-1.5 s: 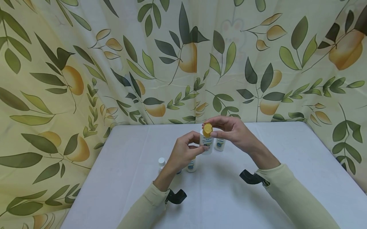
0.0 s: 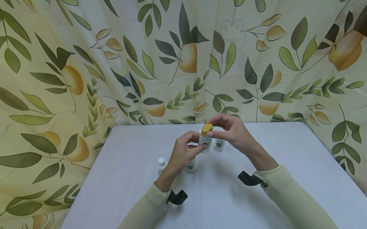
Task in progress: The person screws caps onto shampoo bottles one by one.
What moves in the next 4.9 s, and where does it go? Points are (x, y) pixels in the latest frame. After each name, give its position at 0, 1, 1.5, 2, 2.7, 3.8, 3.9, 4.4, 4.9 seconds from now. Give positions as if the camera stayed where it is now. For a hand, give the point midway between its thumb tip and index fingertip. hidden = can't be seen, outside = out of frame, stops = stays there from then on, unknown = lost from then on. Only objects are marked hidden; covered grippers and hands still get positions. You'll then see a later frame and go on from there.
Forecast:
white shampoo bottle: (206, 141) (205, 140) (206, 141) (207, 140) (207, 140) (209, 148) (209, 148) (207, 152) (206, 154)
yellow bottle cap: (207, 128) (206, 128) (208, 128) (208, 127) (208, 128) (209, 136) (209, 136) (209, 141) (206, 145)
left hand: (212, 142) (212, 141) (213, 142) (213, 142) (214, 141) (216, 141) (216, 142) (216, 145) (214, 150)
right hand: (214, 129) (214, 129) (214, 130) (213, 129) (213, 129) (214, 137) (214, 138) (213, 141) (212, 145)

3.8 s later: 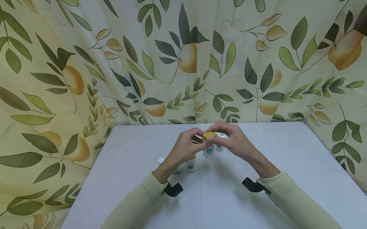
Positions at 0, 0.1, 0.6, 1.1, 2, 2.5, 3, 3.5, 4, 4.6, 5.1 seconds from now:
white shampoo bottle: (209, 148) (208, 148) (207, 151) (206, 154) (206, 159) (205, 161) stops
yellow bottle cap: (209, 135) (209, 136) (209, 141) (206, 145) (206, 149) (206, 151) stops
left hand: (215, 141) (216, 142) (216, 145) (213, 150) (214, 153) (213, 156) (213, 157) (214, 157) (217, 153) (223, 138) (223, 132)
right hand: (214, 137) (214, 138) (213, 141) (212, 145) (211, 150) (211, 152) (211, 153) (212, 153) (216, 150) (236, 137) (244, 139)

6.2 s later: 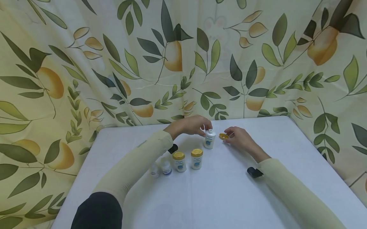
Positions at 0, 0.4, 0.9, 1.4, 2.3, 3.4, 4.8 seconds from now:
white shampoo bottle: (209, 139) (209, 140) (206, 133) (198, 125) (187, 125) (186, 128) (191, 138)
yellow bottle cap: (224, 136) (223, 136) (222, 137) (219, 134) (216, 132) (212, 130) (205, 125)
left hand: (215, 134) (216, 135) (213, 128) (204, 119) (194, 116) (192, 124) (198, 137)
right hand: (230, 136) (229, 137) (228, 138) (225, 135) (221, 133) (217, 131) (210, 125)

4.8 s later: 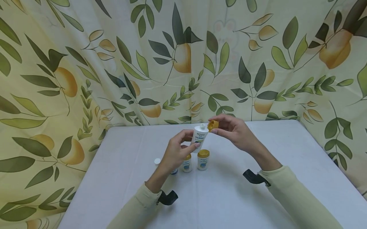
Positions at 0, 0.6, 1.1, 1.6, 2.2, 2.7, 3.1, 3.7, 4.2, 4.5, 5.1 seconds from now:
yellow bottle cap: (213, 125) (208, 123) (206, 125) (205, 124) (206, 125) (207, 125) (206, 127) (203, 127) stops

